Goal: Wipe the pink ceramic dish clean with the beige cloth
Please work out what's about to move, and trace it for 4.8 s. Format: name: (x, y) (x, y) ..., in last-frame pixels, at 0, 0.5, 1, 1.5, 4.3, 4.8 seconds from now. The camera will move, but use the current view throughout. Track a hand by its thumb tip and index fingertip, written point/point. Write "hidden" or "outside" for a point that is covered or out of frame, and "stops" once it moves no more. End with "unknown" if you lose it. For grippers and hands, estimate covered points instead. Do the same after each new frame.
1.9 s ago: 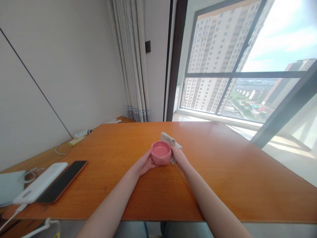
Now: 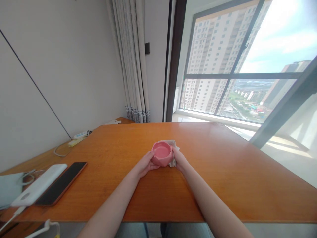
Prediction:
pink ceramic dish: (162, 154) (164, 153) (163, 151) (161, 150) (209, 146) (208, 147)
beige cloth: (173, 148) (175, 147) (174, 150) (172, 151) (160, 161) (161, 162)
left hand: (155, 150)/(159, 152) (151, 147)/(159, 154) (154, 148)/(161, 150) (156, 150)/(159, 148) (166, 178)/(168, 169) (160, 158)/(160, 158)
right hand: (168, 145)/(165, 145) (169, 147)/(167, 147) (169, 146)/(167, 145) (169, 145)/(166, 145) (216, 145)/(216, 145) (217, 145)/(214, 146)

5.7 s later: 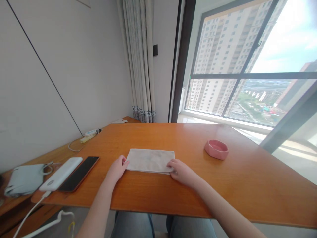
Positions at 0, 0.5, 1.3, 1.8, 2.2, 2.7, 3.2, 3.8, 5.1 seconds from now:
beige cloth: (151, 161) (152, 161) (153, 161) (158, 161) (166, 159) (165, 159) (166, 160) (199, 174) (249, 177)
left hand: (128, 160)/(126, 162) (138, 171)/(137, 164) (132, 162)/(128, 166) (148, 155)/(149, 147) (173, 170)/(175, 170) (170, 168)/(173, 164) (173, 166)/(176, 163) (173, 161)/(175, 157) (164, 163)/(167, 162)
right hand: (173, 171)/(168, 168) (177, 174)/(173, 174) (166, 186)/(166, 172) (167, 186)/(166, 172) (179, 180)/(172, 178) (178, 181)/(173, 180) (179, 181)/(178, 173) (178, 178)/(179, 164) (162, 162)/(155, 158)

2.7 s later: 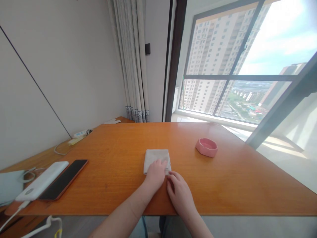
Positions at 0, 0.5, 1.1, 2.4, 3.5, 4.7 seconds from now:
pink ceramic dish: (207, 147) (207, 147) (207, 147) (207, 147) (207, 147) (191, 144)
beige cloth: (157, 159) (158, 160) (190, 173) (235, 173) stops
left hand: (162, 168)/(165, 164) (165, 166)/(168, 163) (165, 162)/(167, 157) (156, 164)/(159, 162) (158, 162)/(162, 162) (160, 158)/(162, 157)
right hand: (170, 181)/(165, 180) (171, 181)/(170, 174) (170, 178)/(172, 164) (155, 162)/(148, 159) (158, 160)/(153, 156) (191, 152)/(195, 151)

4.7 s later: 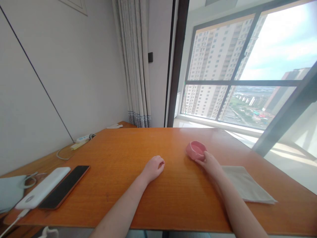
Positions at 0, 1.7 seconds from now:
pink ceramic dish: (196, 151) (104, 156)
left hand: (164, 165)/(166, 164) (111, 158)/(108, 156)
right hand: (196, 159)/(200, 158) (215, 158)/(213, 156)

